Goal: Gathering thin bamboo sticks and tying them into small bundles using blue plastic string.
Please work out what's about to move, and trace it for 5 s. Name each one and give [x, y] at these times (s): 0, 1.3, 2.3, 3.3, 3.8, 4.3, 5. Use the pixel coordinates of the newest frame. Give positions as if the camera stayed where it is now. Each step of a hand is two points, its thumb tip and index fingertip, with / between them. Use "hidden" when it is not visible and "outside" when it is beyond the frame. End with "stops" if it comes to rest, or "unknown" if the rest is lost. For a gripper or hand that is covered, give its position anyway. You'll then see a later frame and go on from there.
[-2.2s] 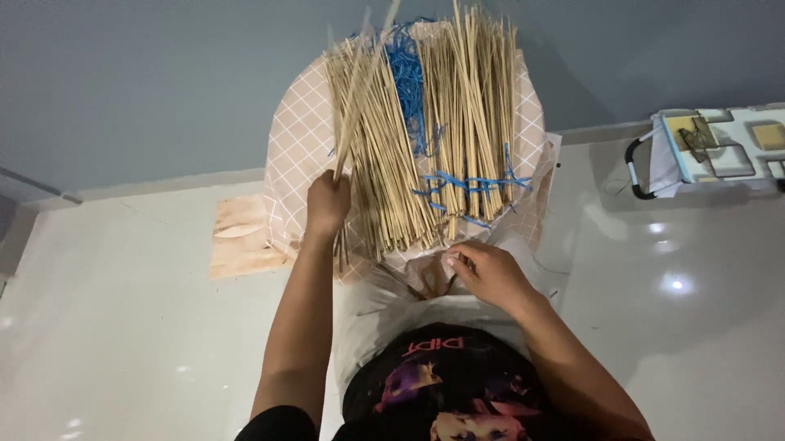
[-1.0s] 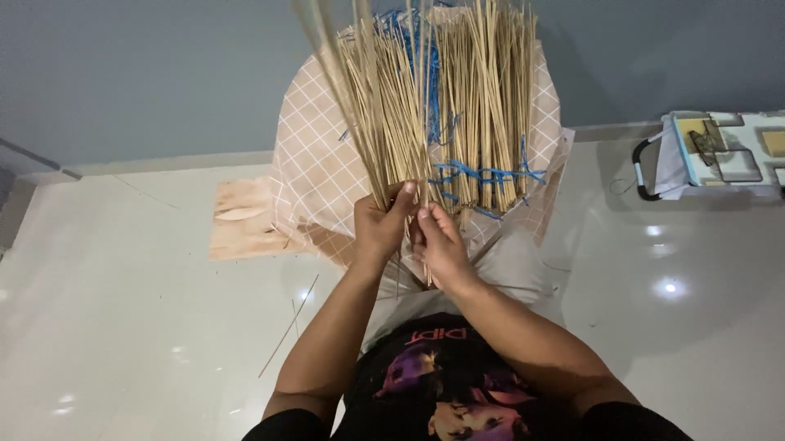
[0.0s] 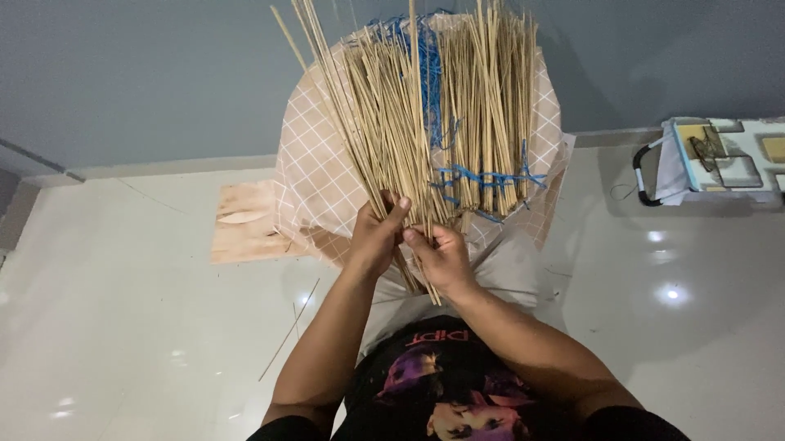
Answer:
bundle of thin bamboo sticks: [358, 153] [334, 158] [329, 145] [252, 150] [160, 167] [236, 127] [237, 140]
left hand: [411, 196]/[407, 205] [391, 204]/[386, 208] [410, 208]/[412, 216] [351, 212]/[361, 201] [257, 161]/[276, 200] [325, 159]/[331, 187] [316, 199]/[319, 223]
right hand: [406, 232]/[407, 240] [435, 225]/[426, 220] [408, 248]/[410, 237] [389, 266]/[383, 267] [394, 266]/[395, 237] [394, 270]/[391, 250] [378, 273]/[363, 273]

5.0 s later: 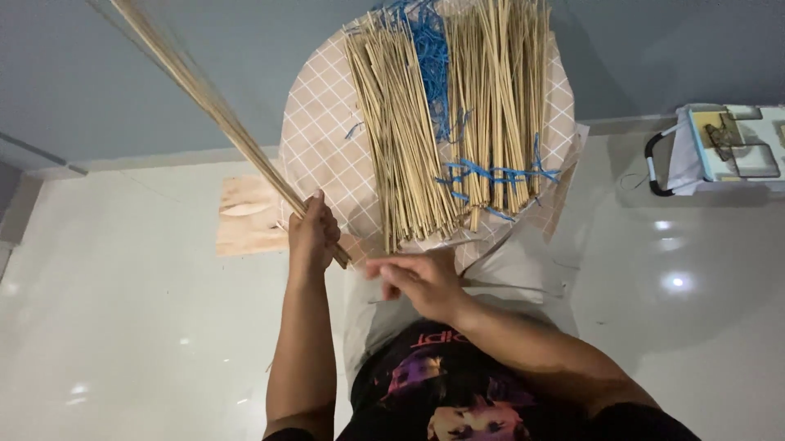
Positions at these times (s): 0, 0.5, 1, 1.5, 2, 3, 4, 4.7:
bundle of thin bamboo sticks: [233, 129] [287, 119] [217, 81] [218, 167] [237, 185] [233, 214] [317, 273] [286, 256]
left hand: [317, 190]/[320, 214] [376, 204]/[378, 202] [311, 136]/[321, 166] [313, 169]/[337, 199] [337, 200]/[354, 237] [368, 211]/[384, 246] [441, 263]/[441, 246] [371, 189]/[363, 200]
right hand: [381, 268]/[366, 266] [391, 262]/[396, 251] [410, 252]/[406, 245] [411, 253]/[413, 223] [417, 263]/[418, 257] [475, 196]/[427, 188] [432, 258]/[455, 267] [454, 68]/[451, 70]

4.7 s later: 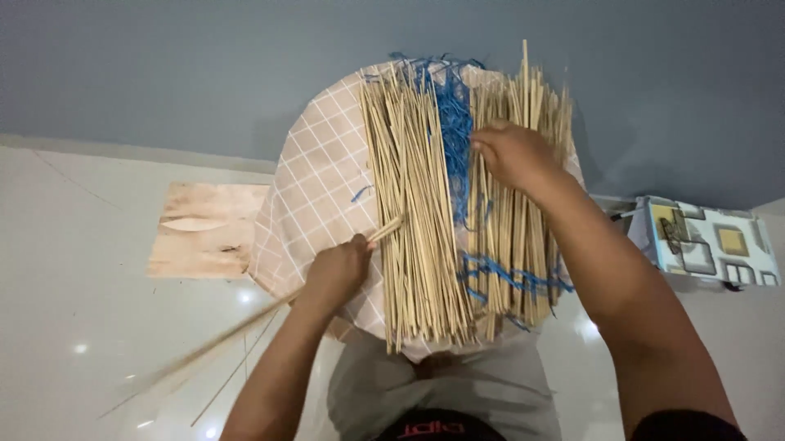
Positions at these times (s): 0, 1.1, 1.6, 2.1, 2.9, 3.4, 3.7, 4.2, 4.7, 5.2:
bundle of thin bamboo sticks: [264, 312] [377, 329] [377, 370] [359, 360] [357, 362] [319, 364] [321, 316] [444, 236] [433, 236] [428, 238]
piece of blue plastic string: hidden [464, 259] [479, 324] [506, 369] [494, 369] [456, 352] [470, 364] [503, 362] [467, 325] [461, 318]
left hand: [371, 248]/[358, 255] [460, 315]/[464, 280] [483, 335]/[499, 296] [487, 400]/[471, 392] [480, 388]/[464, 377] [439, 371]/[429, 374] [462, 374]/[459, 365] [501, 380]/[517, 367] [464, 326]/[466, 316] [457, 326]/[455, 314]
right hand: [478, 144]/[472, 142] [484, 249]/[480, 244] [487, 357]/[475, 345] [553, 362]/[534, 363] [517, 360]/[503, 356] [461, 368]/[460, 362] [468, 388]/[465, 386] [494, 350]/[483, 352] [496, 339]/[468, 321] [465, 315]/[470, 306]

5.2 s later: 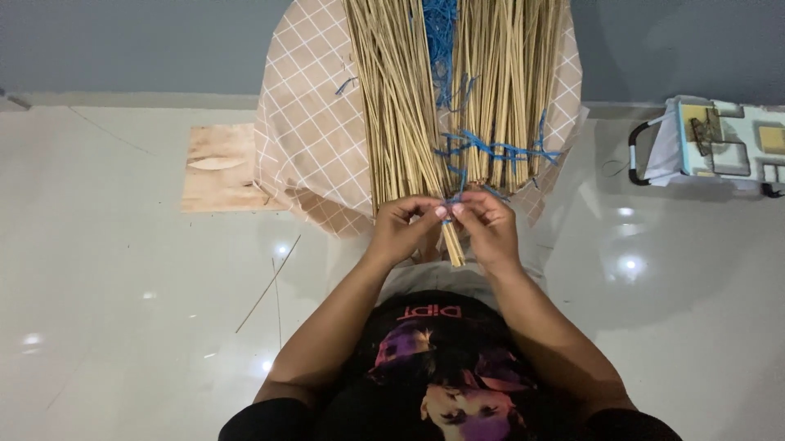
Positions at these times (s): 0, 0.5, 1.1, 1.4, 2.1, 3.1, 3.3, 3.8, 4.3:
bundle of thin bamboo sticks: [411, 129] [412, 136] [422, 150] [424, 148] [431, 145] [442, 129] [375, 81] [216, 29] [509, 64]
piece of blue plastic string: [450, 208] [443, 209] [444, 234] [448, 231] [456, 217] [443, 236] [403, 205] [312, 137] [521, 193]
left hand: [446, 214]/[443, 203] [440, 217]/[446, 212] [436, 231]/[431, 209] [445, 239]/[438, 218] [425, 216]/[429, 211] [455, 210]/[453, 213] [410, 170]/[414, 163] [326, 130]/[324, 131] [432, 231]/[423, 188]
right hand: [455, 207]/[461, 198] [450, 213]/[444, 213] [451, 229]/[448, 229] [454, 228]/[446, 220] [474, 218]/[472, 216] [505, 238]/[483, 235] [513, 240]/[494, 241] [490, 244]/[478, 242] [510, 208]/[516, 187]

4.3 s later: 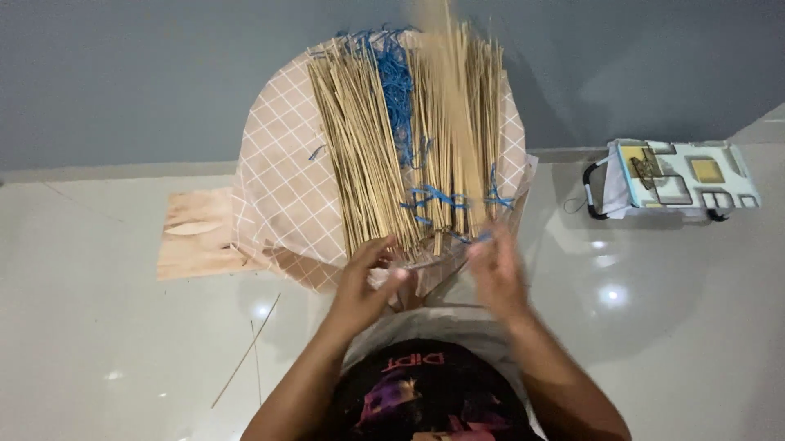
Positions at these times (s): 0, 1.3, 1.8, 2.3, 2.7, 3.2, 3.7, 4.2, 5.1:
piece of blue plastic string: [480, 236] [469, 206] stops
small bunch of thin bamboo sticks: hidden [338, 182] [321, 172] [300, 161] [426, 193] [413, 208] [382, 198] [417, 187] [457, 184]
left hand: [406, 276]/[394, 237] [351, 204]/[345, 206] [329, 195]/[332, 204] [312, 188]/[322, 199] [412, 270]/[422, 286] [404, 298]/[415, 295] [385, 279]/[394, 281] [394, 272]/[406, 273] [383, 263]/[401, 272]
right hand: [474, 249]/[478, 230] [531, 239]/[522, 233] [523, 253]/[518, 243] [530, 247]/[521, 245] [419, 245]/[418, 267] [408, 276]/[407, 289] [446, 243]/[427, 243] [435, 239]/[426, 240] [449, 227]/[438, 229]

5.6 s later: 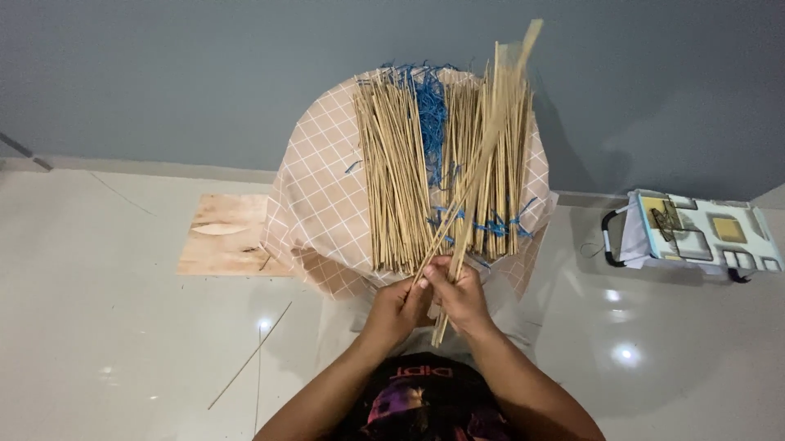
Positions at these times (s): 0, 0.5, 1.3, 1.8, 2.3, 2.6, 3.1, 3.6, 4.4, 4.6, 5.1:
small bunch of thin bamboo sticks: [478, 190] [485, 196] [520, 200] [502, 180] [531, 203] [533, 197] [333, 184] [268, 135] [384, 141] [394, 142] [362, 134]
left hand: [426, 284]/[421, 310] [421, 279]/[430, 306] [402, 267]/[417, 282] [424, 277]/[428, 303] [436, 290]/[436, 284] [426, 285]/[415, 250] [373, 217]/[367, 226] [313, 151]/[319, 184] [376, 207]/[360, 205] [384, 208]/[362, 197] [352, 199]/[351, 204]
right hand: [426, 269]/[426, 265] [429, 266]/[434, 270] [453, 251]/[443, 249] [444, 254]/[430, 257] [448, 259]/[443, 263] [468, 242]/[452, 252] [367, 303]/[363, 282] [442, 282]/[432, 273] [435, 289]/[426, 284] stops

